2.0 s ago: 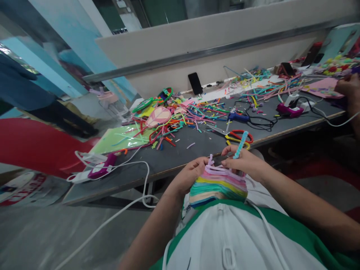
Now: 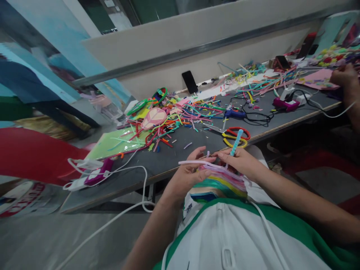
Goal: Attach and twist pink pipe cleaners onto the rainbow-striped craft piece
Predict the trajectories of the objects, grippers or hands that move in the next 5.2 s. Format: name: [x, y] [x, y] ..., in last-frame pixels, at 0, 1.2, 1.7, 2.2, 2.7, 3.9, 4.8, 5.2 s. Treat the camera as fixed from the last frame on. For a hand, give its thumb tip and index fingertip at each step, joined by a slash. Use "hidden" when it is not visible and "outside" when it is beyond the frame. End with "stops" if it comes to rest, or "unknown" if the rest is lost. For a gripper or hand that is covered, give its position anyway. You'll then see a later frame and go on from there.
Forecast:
rainbow-striped pipe cleaner craft piece: [219, 185] [220, 184] [219, 183] [216, 182] [211, 184] [213, 186] stops
left hand: [212, 171]/[214, 162] [209, 167]/[205, 168] [204, 168]/[200, 167] [199, 164]/[197, 164] [197, 166]/[192, 165] [196, 168]/[192, 169] [196, 170]/[196, 168] [196, 165]/[187, 158]
right hand: [218, 154]/[213, 158] [232, 148]/[221, 147] [210, 167]/[206, 159] [207, 165]/[208, 163] [204, 165]/[204, 163] [201, 173]/[201, 170] [200, 173]/[202, 170] [200, 171]/[202, 168]

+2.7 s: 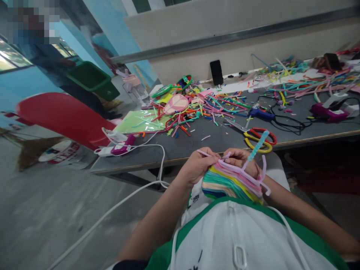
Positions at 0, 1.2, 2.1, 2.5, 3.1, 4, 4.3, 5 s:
left hand: [219, 160]/[214, 159] [217, 162]/[212, 162] [216, 164]/[215, 162] [216, 159]/[207, 150] [218, 166]/[217, 165] stops
right hand: [226, 161]/[225, 159] [222, 169]/[220, 166] [221, 168]/[222, 166] [220, 166]/[221, 163] [219, 169]/[220, 166] [230, 168]/[224, 167] [232, 166]/[224, 165] [225, 170]/[220, 167]

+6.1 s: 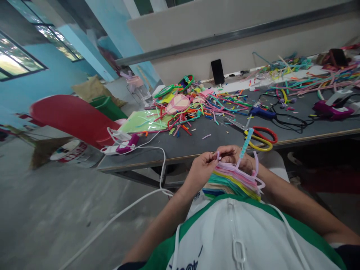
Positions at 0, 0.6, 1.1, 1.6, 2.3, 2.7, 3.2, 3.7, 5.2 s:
rainbow-striped pipe cleaner craft piece: [232, 183] [231, 181] [231, 181] [232, 181] [203, 168] [199, 174] [208, 139] [215, 140] [216, 145]
left hand: [219, 161]/[218, 162] [218, 164]/[215, 158] [212, 157]/[213, 159] [218, 164]/[219, 162] [215, 152]/[218, 151] [221, 157]/[217, 154] [202, 119]/[199, 108] [207, 167]/[212, 168] [220, 162]/[223, 166]

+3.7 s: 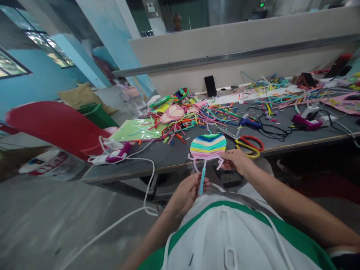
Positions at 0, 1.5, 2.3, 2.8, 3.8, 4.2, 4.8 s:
left hand: [200, 174]/[204, 175] [212, 169]/[215, 173] [214, 170]/[217, 170] [214, 170]/[217, 170] [213, 171]/[223, 178] [191, 184]/[195, 185] [198, 167]/[203, 161]
right hand: [218, 155]/[222, 158] [220, 168]/[220, 170] [224, 169]/[222, 170] [224, 169]/[223, 171] [223, 166]/[224, 170] [224, 163]/[227, 169] [230, 161]/[224, 166]

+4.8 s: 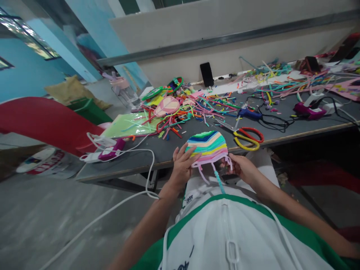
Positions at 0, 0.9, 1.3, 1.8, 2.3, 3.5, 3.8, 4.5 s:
rainbow-striped pipe cleaner craft piece: [208, 148] [191, 174] [210, 178] [213, 181] [209, 174] [197, 141] [196, 144] [195, 149]
left hand: [196, 162]/[200, 155] [171, 161]/[175, 155] [198, 164]/[202, 157] [205, 162]/[208, 161] [199, 156]/[201, 155] [179, 169]/[172, 157] [191, 166]/[197, 164] [203, 174]/[202, 174]
right hand: [229, 155]/[222, 160] [227, 153]/[224, 150] [236, 162]/[223, 148] [237, 165]/[217, 156] [237, 143]/[222, 147] [215, 153]/[212, 149] [211, 157]/[208, 155] [212, 162]/[208, 158]

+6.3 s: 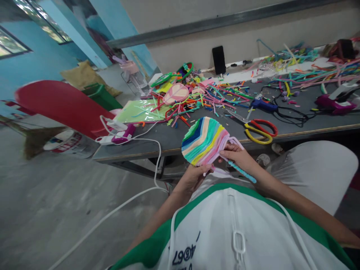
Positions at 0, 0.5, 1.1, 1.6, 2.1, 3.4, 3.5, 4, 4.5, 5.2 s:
rainbow-striped pipe cleaner craft piece: [205, 143] [206, 142] [206, 143] [205, 141] [205, 139] [191, 126] [190, 130] [200, 131] [197, 130] [195, 130]
left hand: [212, 166]/[211, 158] [209, 163]/[209, 160] [209, 162]/[209, 163] [206, 158]/[206, 158] unknown
right hand: [220, 154]/[216, 151] [220, 152]/[217, 150] [219, 151]/[217, 149] [219, 150]/[217, 148] [218, 151]/[216, 148] [231, 156]/[214, 149] [230, 156]/[216, 149] [242, 119]/[239, 117] [228, 99]/[224, 97] [227, 103]/[228, 102]

